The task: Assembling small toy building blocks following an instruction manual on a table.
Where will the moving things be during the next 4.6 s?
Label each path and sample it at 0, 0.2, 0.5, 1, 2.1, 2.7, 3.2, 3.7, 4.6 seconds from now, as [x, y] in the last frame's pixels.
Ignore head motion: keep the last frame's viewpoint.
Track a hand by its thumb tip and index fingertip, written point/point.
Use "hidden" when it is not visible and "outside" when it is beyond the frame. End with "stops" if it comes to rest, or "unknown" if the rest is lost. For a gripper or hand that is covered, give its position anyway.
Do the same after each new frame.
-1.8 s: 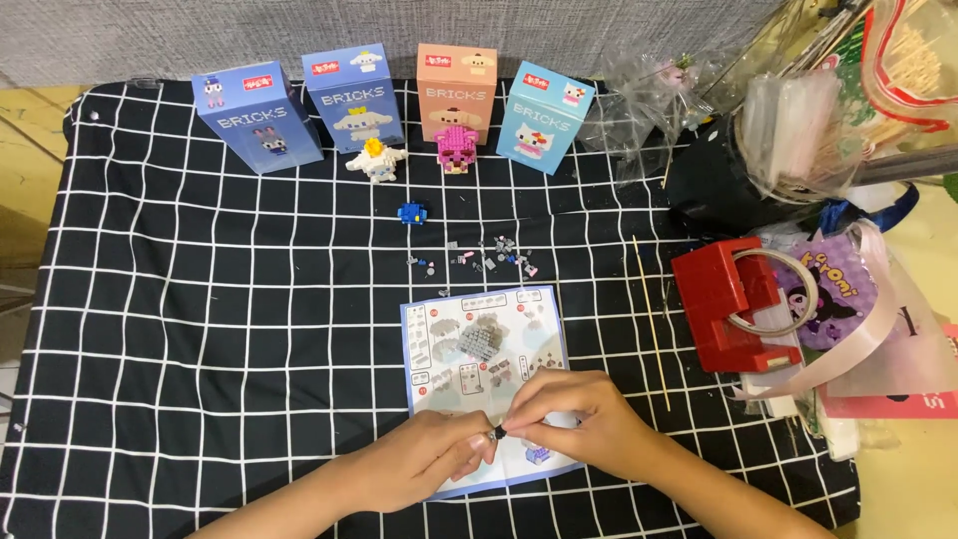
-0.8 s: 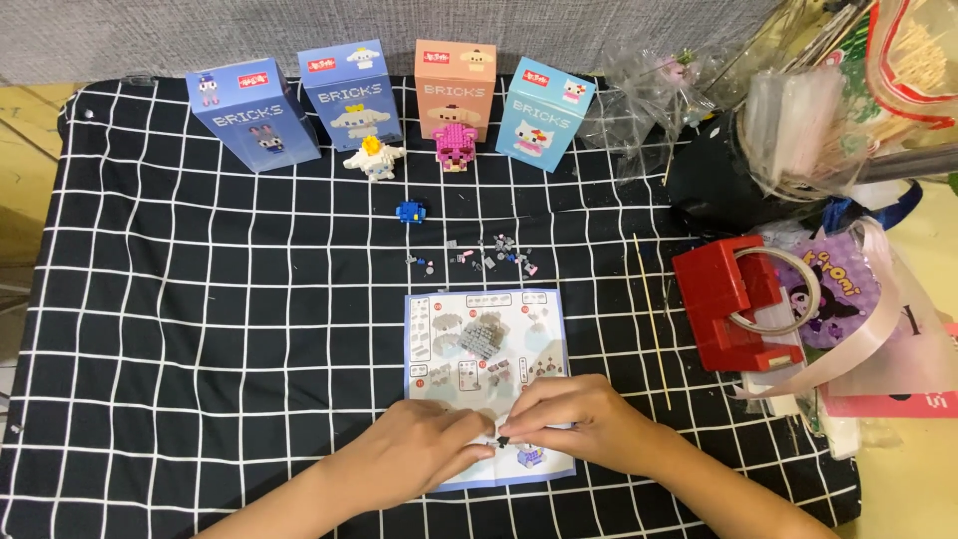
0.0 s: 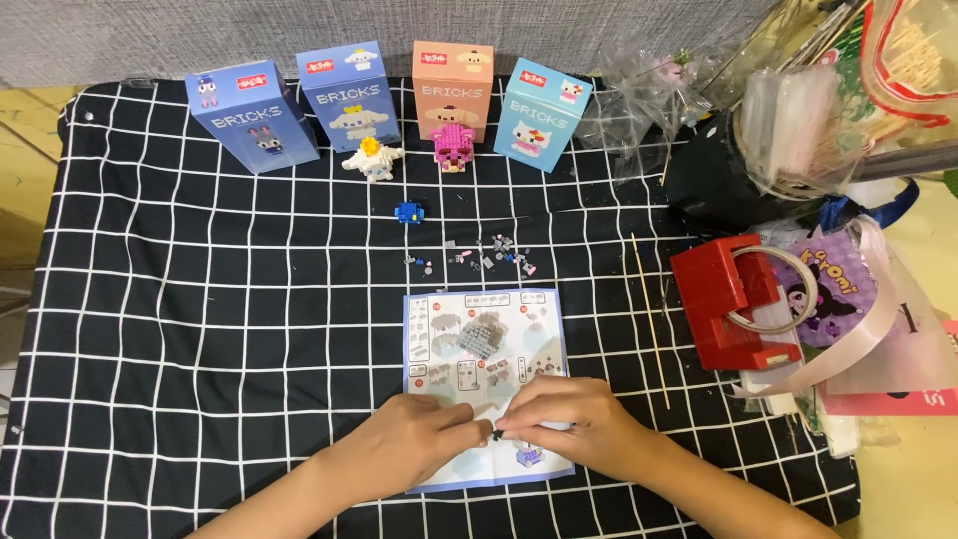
black brick separator tool: [498, 434] [499, 441] [501, 446] [514, 428] [516, 446] [518, 444] [517, 470] [517, 448] [508, 435]
small gray brick piece: [491, 436] [492, 440] [494, 446] hidden hidden [492, 457] [494, 477] [491, 460] [487, 437]
left hand: [468, 433]/[479, 437] [471, 441]/[482, 444] [487, 448]/[485, 448] [458, 423]/[479, 430] [488, 459]/[489, 443] [476, 461]/[480, 459] [481, 473]/[491, 487] [477, 455]/[481, 474] [481, 439]/[485, 443]
right hand: [510, 439]/[498, 426] [509, 445]/[495, 434] [504, 459]/[497, 441] [498, 441]/[495, 430] [508, 470]/[503, 444] [511, 463]/[514, 459] [511, 482]/[521, 494] [512, 460]/[511, 472] [500, 448]/[498, 438]

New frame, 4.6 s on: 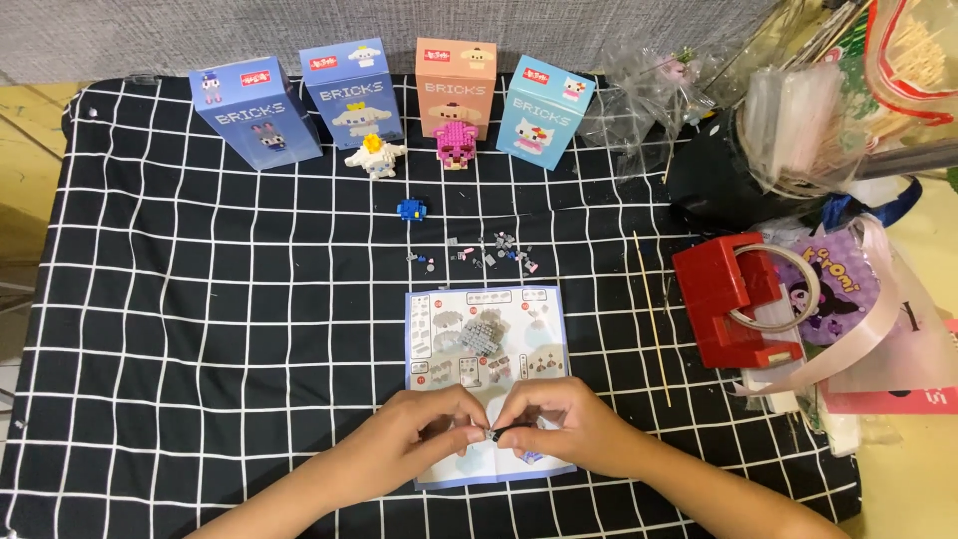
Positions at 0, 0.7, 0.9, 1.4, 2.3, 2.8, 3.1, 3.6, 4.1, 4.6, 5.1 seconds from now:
black brick separator tool: [509, 431] [507, 443] [511, 452] [504, 449] [502, 427] [498, 424] [499, 423] [496, 421] [494, 415] [491, 419] [489, 431]
small gray brick piece: [488, 433] [491, 450] [493, 464] [492, 452] [491, 432] [484, 424] [485, 422] [484, 424] [483, 415] [478, 417] [479, 428]
left hand: [482, 435]/[486, 439] [488, 463]/[486, 455] [488, 467]/[488, 467] [491, 459]/[488, 461] [486, 443]/[492, 428] [488, 437]/[487, 420] [488, 436]/[484, 419] [488, 439]/[484, 423] [486, 430]/[485, 416] [475, 430]/[467, 431] [471, 418]/[465, 459]
right hand: [501, 444]/[498, 434] [503, 457]/[510, 443] [505, 471]/[511, 453] [505, 465]/[512, 449] [513, 435]/[504, 416] [505, 436]/[501, 416] [505, 431]/[501, 415] [502, 430]/[500, 415] [499, 424]/[495, 411] [495, 432]/[490, 414] [493, 437]/[494, 423]

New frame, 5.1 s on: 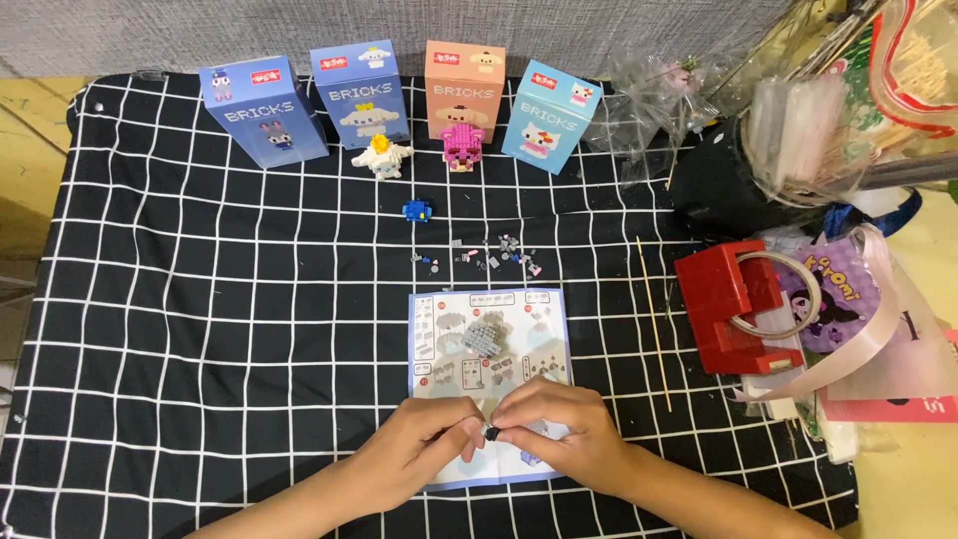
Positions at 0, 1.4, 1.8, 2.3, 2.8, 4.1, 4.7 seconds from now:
black brick separator tool: [493, 433] [497, 456] [495, 461] [501, 463] [502, 468] [505, 453] [502, 441]
small gray brick piece: [484, 430] [489, 452] [491, 453] [495, 454] hidden hidden hidden
left hand: [476, 420]/[469, 461] [480, 446]/[483, 471] [479, 454]/[478, 476] [483, 457]/[494, 453] [484, 469]/[467, 462] [478, 452]/[476, 458] [476, 439]/[469, 452]
right hand: [497, 439]/[498, 425] [505, 462]/[508, 450] [502, 462]/[503, 450] [512, 470]/[511, 461] [514, 474]/[501, 455] [513, 455]/[504, 445] [511, 442]/[502, 432]

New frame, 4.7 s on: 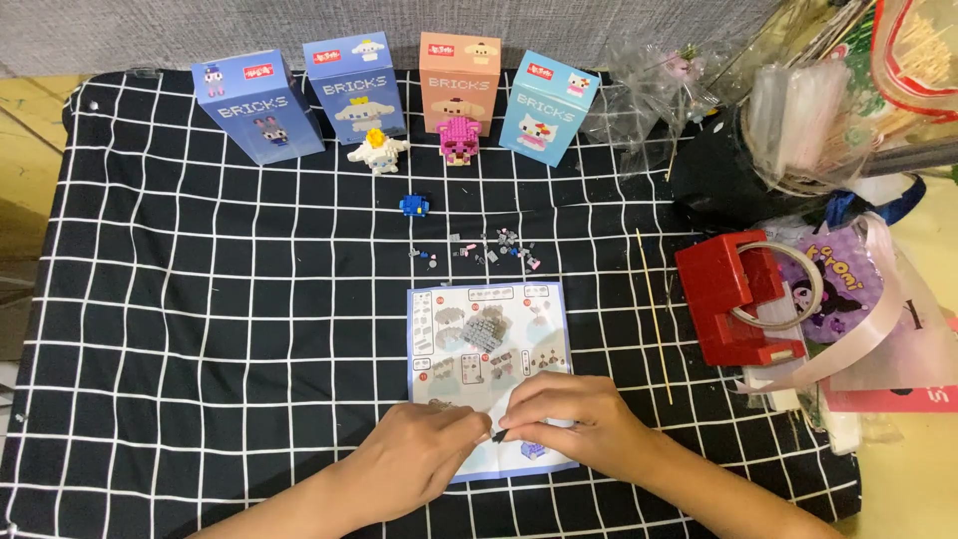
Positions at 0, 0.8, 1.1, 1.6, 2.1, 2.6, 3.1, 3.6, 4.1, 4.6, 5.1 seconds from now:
black brick separator tool: [500, 436] [499, 449] [496, 439] [498, 453] [494, 437] [498, 446] [500, 472] [506, 485] [504, 460] [498, 453] [501, 467]
small gray brick piece: hidden hidden hidden hidden hidden hidden [491, 475] [495, 488] [493, 457] [490, 452] [494, 465]
left hand: [474, 433]/[468, 446] [472, 445]/[466, 456] [460, 434]/[459, 452] [466, 443]/[463, 456] [461, 433]/[462, 448] [471, 440]/[477, 444] [477, 478]/[468, 491] [482, 483]/[478, 505] [483, 461]/[470, 474] [478, 458]/[464, 468] [476, 466]/[467, 473]
right hand: [509, 437]/[501, 426] [506, 449]/[499, 440] [507, 441]/[501, 430] [505, 455]/[498, 447] [504, 437]/[499, 427] [507, 445]/[498, 437] [510, 480]/[499, 465] [517, 488]/[506, 470] [510, 468]/[507, 450] [505, 457]/[500, 441] [509, 471]/[501, 455]

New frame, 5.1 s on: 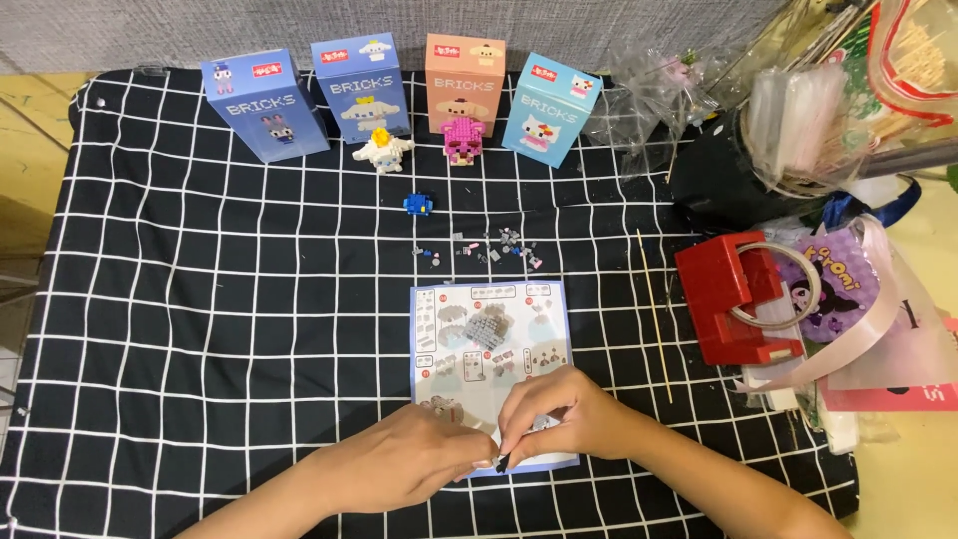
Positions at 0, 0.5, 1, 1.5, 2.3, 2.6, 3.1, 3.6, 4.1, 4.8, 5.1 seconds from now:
black brick separator tool: [503, 463] [507, 472] [507, 481] [509, 482] [540, 357] [535, 352] [530, 341] [523, 361] [531, 350] [544, 332] [533, 371]
small gray brick piece: [495, 461] [498, 475] [498, 481] [500, 480] hidden hidden hidden hidden hidden hidden hidden
gray brick-built animal head: [485, 329] [485, 329] [485, 329] [485, 329] [485, 329] [485, 329] [485, 329] [475, 331] [448, 289] [439, 306] [433, 341]
left hand: [478, 462]/[469, 469] [476, 471]/[470, 482] [476, 476]/[473, 489] [484, 481]/[471, 489] [454, 358]/[441, 347] [453, 356]/[442, 341] [452, 351]/[450, 333] [467, 358]/[463, 320] [457, 308]/[471, 257] [454, 324]/[472, 284] [449, 354]/[461, 309]
right hand: [511, 467]/[503, 451] [513, 477]/[505, 466] [517, 485]/[506, 471] [518, 484]/[509, 469] [530, 368]/[519, 355] [537, 364]/[527, 357] [527, 353]/[526, 348] [517, 379]/[520, 370] [515, 385]/[503, 360] [545, 309]/[521, 334] [529, 366]/[513, 383]

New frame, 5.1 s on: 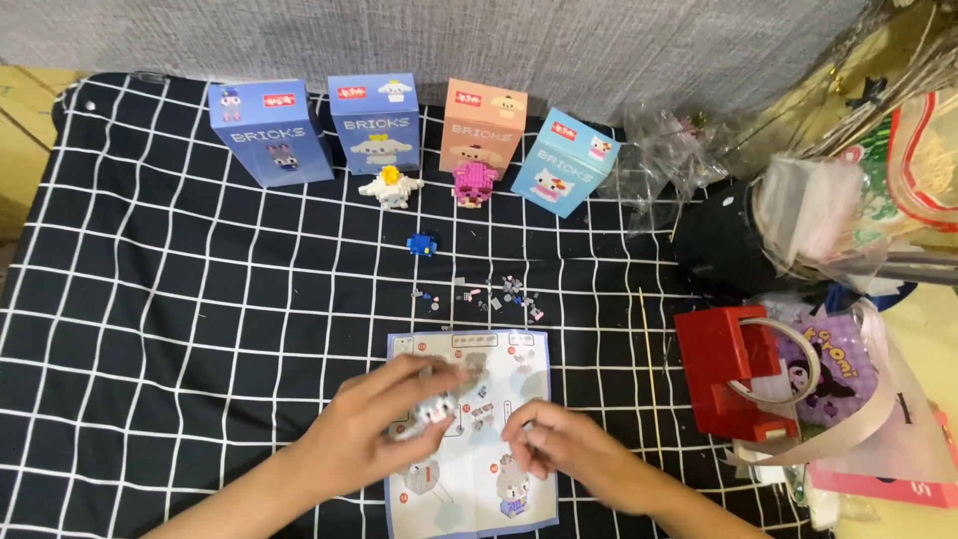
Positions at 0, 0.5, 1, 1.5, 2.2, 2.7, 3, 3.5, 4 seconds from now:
black brick separator tool: [531, 437] [519, 447] [507, 457] [494, 467] [516, 488] [520, 510] [520, 515] [520, 523] [515, 504]
gray brick-built animal head: [434, 409] [442, 416] [447, 417] [455, 416] stops
left hand: [450, 423]/[467, 378] [432, 433]/[458, 408] [442, 431]/[463, 404] [463, 489]/[484, 474] [469, 503]/[477, 484] [461, 515]/[480, 493] [467, 509]/[483, 495] [470, 534]/[482, 502] [466, 534]/[473, 521]
right hand: [528, 433]/[509, 448] [548, 454]/[500, 449] [522, 448]/[483, 422] [490, 488]/[483, 471] [486, 492]/[512, 500] [485, 507]/[521, 517] [490, 507]/[510, 529] [488, 507]/[532, 523] [511, 509]/[541, 538]

